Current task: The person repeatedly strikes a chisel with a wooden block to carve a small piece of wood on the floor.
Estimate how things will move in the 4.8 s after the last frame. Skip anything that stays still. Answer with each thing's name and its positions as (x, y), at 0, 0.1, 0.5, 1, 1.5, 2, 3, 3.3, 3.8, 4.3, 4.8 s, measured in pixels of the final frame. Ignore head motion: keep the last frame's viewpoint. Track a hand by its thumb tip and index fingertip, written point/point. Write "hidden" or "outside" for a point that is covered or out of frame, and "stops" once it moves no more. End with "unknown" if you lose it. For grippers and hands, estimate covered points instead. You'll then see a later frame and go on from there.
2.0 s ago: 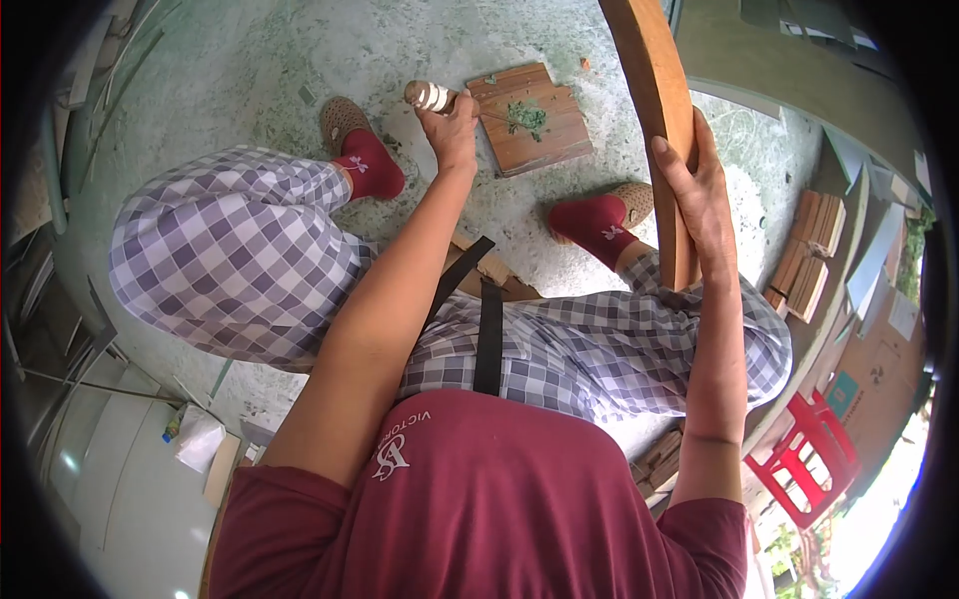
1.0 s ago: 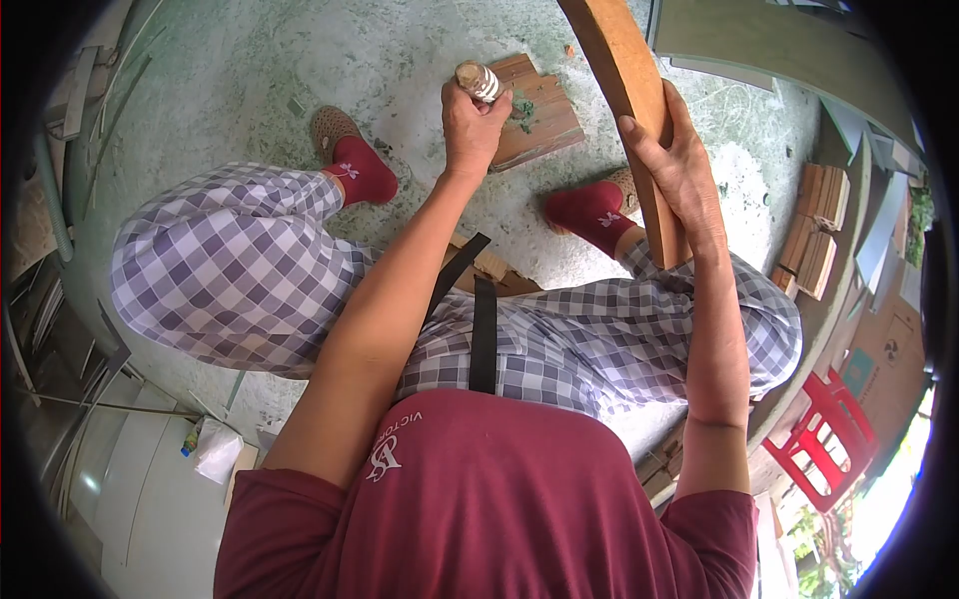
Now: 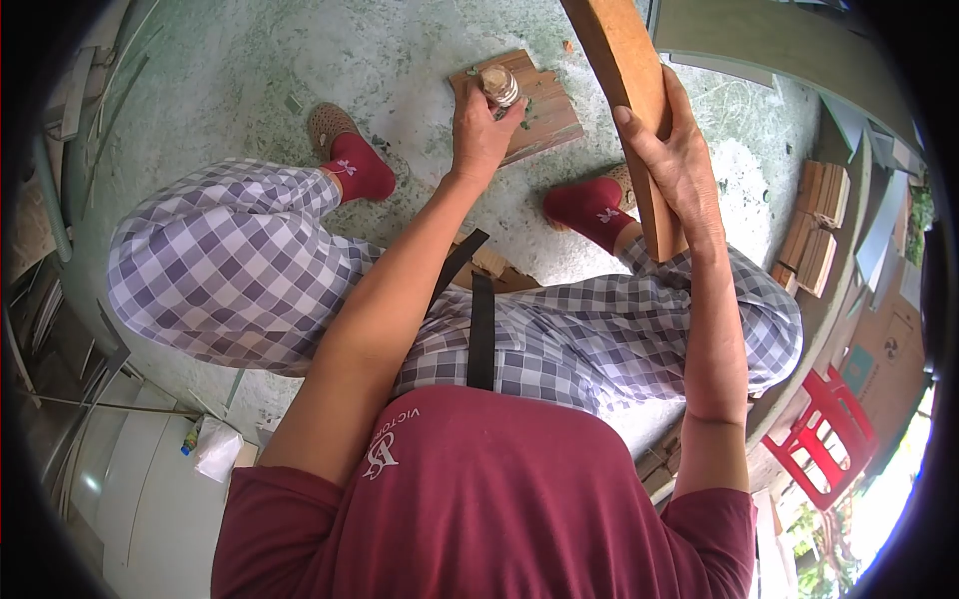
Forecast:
wooden-handled chisel: (501, 90) (501, 91) (503, 90) (511, 93) (519, 93) (521, 97) (526, 106) (489, 76) (505, 91) (527, 109) (538, 114)
curved wooden block: (640, 97) (637, 98) (634, 99) (632, 100) (607, 100) (550, 98) (601, 69) (711, 81) (679, 89) (587, 109) (579, 96)
left hand: (524, 102)/(498, 80) (524, 101)/(498, 82) (525, 104)/(500, 83) (533, 106)/(506, 85) (535, 109)/(515, 92) (546, 113)/(528, 94) (542, 120)/(528, 92) (516, 80)/(500, 69) (528, 105)/(511, 93) (552, 121)/(530, 99) (560, 121)/(540, 93)
right hand: (613, 116)/(658, 75) (611, 117)/(656, 79) (612, 118)/(657, 78) (609, 120)/(653, 78) (561, 164)/(640, 86) (550, 164)/(588, 79) (594, 133)/(635, 62) (686, 89)/(731, 60) (656, 108)/(701, 71) (588, 170)/(620, 91) (603, 159)/(619, 82)

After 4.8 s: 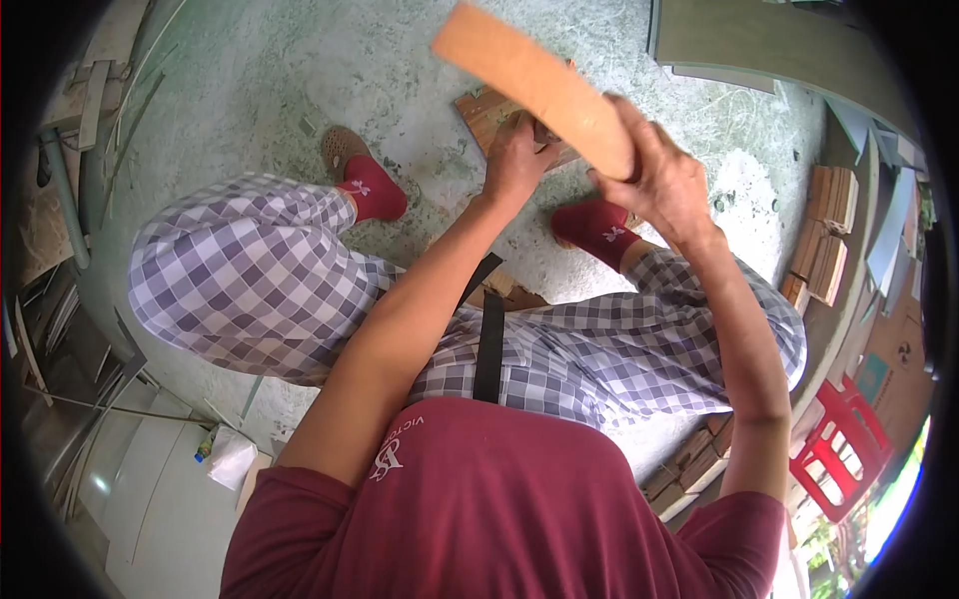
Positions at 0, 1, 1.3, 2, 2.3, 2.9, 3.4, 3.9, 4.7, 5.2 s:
wooden-handled chisel: (542, 133) (556, 141) (554, 140) (488, 103) (486, 98) (502, 103) (533, 115) (547, 127) (577, 118) (586, 162)
curved wooden block: (577, 115) (636, 101) (622, 97) (644, 113) (623, 111) (633, 118) (664, 108) (593, 103) (651, 102) (679, 107)
left hand: (564, 140)/(544, 113) (566, 148)/(553, 123) (564, 153)/(550, 127) (517, 108)/(501, 106) (512, 105)/(496, 94) (526, 109)/(507, 98) (556, 130)/(534, 109) (570, 134)/(552, 109) (586, 132)/(569, 105) (601, 186)/(606, 164)
right hand: (603, 175)/(615, 99) (617, 170)/(673, 83) (611, 169)/(652, 83) (626, 144)/(667, 101) (609, 150)/(648, 101) (615, 152)/(655, 104) (629, 137)/(688, 66) (597, 168)/(628, 89) (622, 157)/(662, 86) (658, 125)/(696, 89)

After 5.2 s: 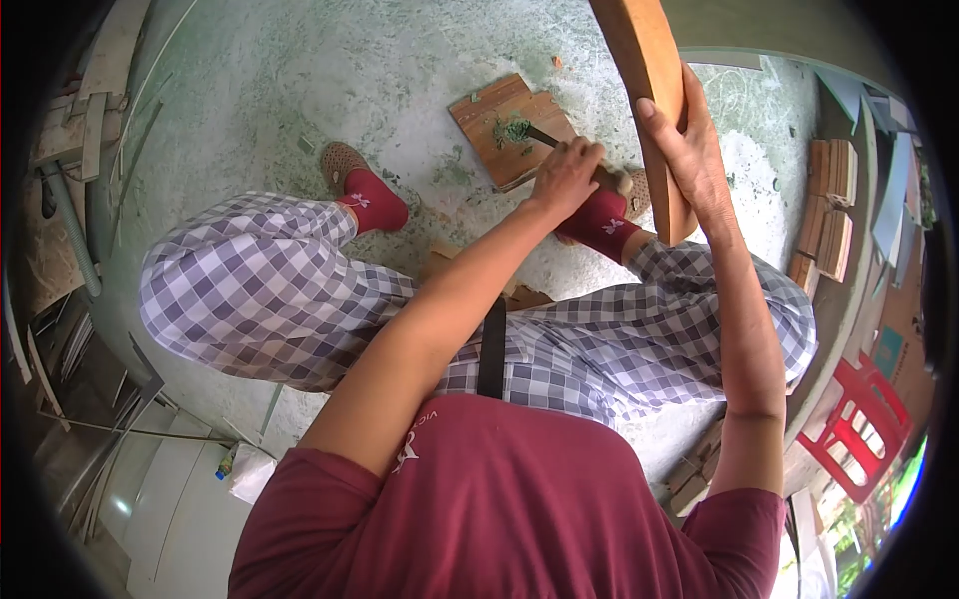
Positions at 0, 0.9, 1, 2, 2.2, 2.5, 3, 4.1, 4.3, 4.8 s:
wooden-handled chisel: (577, 156) (479, 95) (485, 98) (509, 100) (513, 102) (517, 105) (526, 110) (480, 83) (464, 97) (488, 91)
curved wooden block: (655, 87) (652, 94) (651, 95) (615, 90) (554, 99) (557, 102) (569, 96) (684, 104) (708, 115) (699, 119)
left hand: (594, 178)/(597, 155) (508, 91)/(489, 81) (513, 95)/(494, 84) (542, 106)/(525, 98) (541, 114)/(523, 101) (549, 114)/(531, 98) (557, 112)/(536, 94) (512, 87)/(495, 83) (478, 81)/(463, 85) (512, 84)/(502, 84)
right hand: (634, 105)/(672, 67) (633, 107)/(669, 68) (629, 108)/(666, 71) (588, 141)/(633, 55) (587, 171)/(593, 94) (586, 156)/(596, 74) (580, 155)/(602, 80) (685, 95)/(693, 46) (713, 85)/(713, 54) (715, 88)/(706, 65)

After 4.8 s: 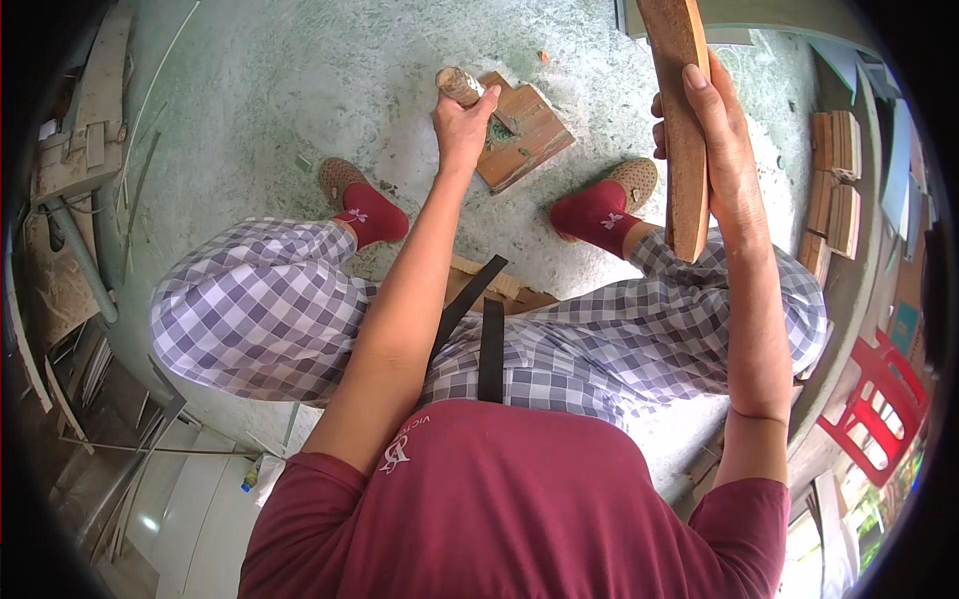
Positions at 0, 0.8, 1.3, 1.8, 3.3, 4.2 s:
wooden-handled chisel: (470, 96) (498, 95) (516, 95) (526, 98) (484, 92) (514, 94)
curved wooden block: (683, 108) (557, 119) (600, 91) (632, 84) (595, 99) (615, 87)
left hand: (494, 87)/(484, 88) (527, 95)/(506, 80) (542, 106)/(517, 96) (548, 106)/(523, 98) (502, 102)/(488, 91) (536, 113)/(507, 85)
right hand: (694, 73)/(687, 48) (563, 174)/(591, 101) (579, 132)/(614, 63) (601, 121)/(650, 41) (580, 133)/(617, 88) (578, 106)/(632, 34)

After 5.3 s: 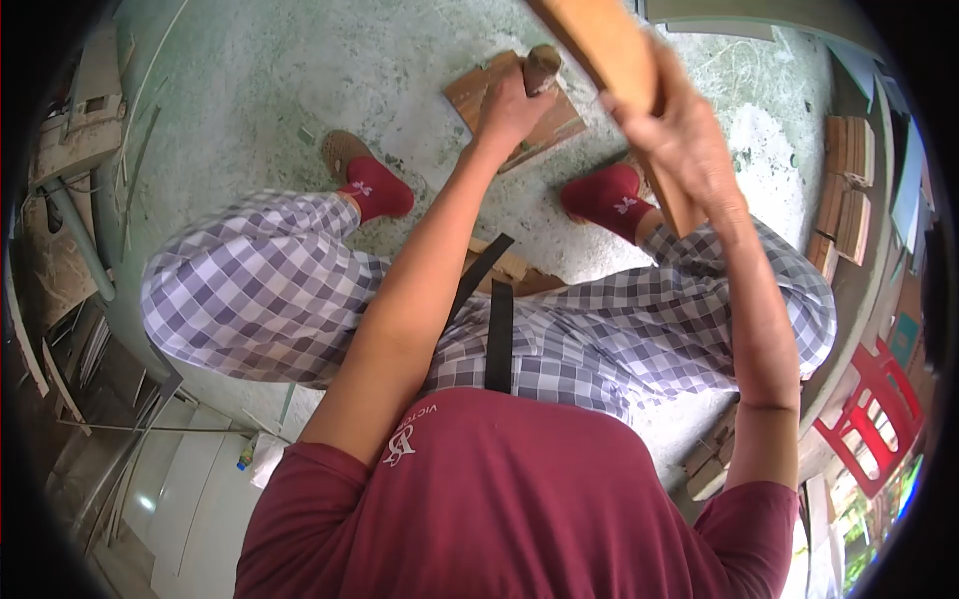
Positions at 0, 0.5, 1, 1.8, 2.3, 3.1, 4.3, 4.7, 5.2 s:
wooden-handled chisel: (538, 75) (553, 86) (573, 153) (521, 82) (542, 97) (545, 93) (553, 115) (557, 156) (447, 70)
curved wooden block: (622, 72) (636, 79) (669, 81) (662, 75) (593, 84) (627, 64) (610, 107) (653, 108) (643, 106)
left hand: (556, 93)/(528, 66) (565, 103)/(546, 77) (581, 172)/(589, 146) (530, 97)/(529, 84) (572, 104)/(555, 87) (564, 98)/(552, 87) (577, 124)/(560, 111) (572, 168)/(581, 155) (467, 49)/(449, 52)
right hand: (600, 100)/(642, 38) (615, 99)/(650, 55) (651, 79)/(685, 51) (641, 81)/(676, 52) (563, 146)/(628, 83) (576, 132)/(675, 87) (582, 147)/(628, 119) (634, 131)/(660, 127) (621, 125)/(654, 119)

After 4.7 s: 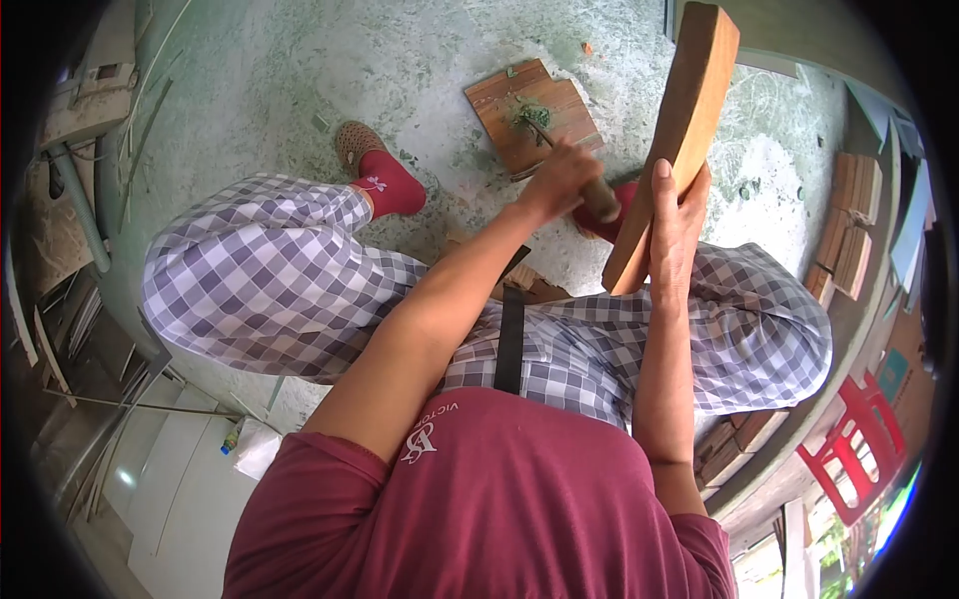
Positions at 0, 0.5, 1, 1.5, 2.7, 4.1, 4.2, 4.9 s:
wooden-handled chisel: (575, 171) (478, 74) (486, 82) (476, 84) (511, 84) (454, 109) (457, 95) (500, 83)
curved wooden block: (680, 138) (671, 134) (665, 135) (665, 132) (656, 129) (633, 97) (636, 96) (640, 102)
left hand: (588, 183)/(600, 172) (501, 55)/(482, 56) (512, 68)/(493, 67) (493, 60)/(479, 68) (543, 75)/(523, 73) (448, 80)/(442, 88) (456, 69)/(447, 78) (523, 71)/(504, 71)
right hand: (661, 159)/(683, 155) (650, 152)/(678, 147) (647, 155)/(675, 148) (645, 155)/(674, 147) (635, 158)/(678, 137) (613, 127)/(650, 74) stops

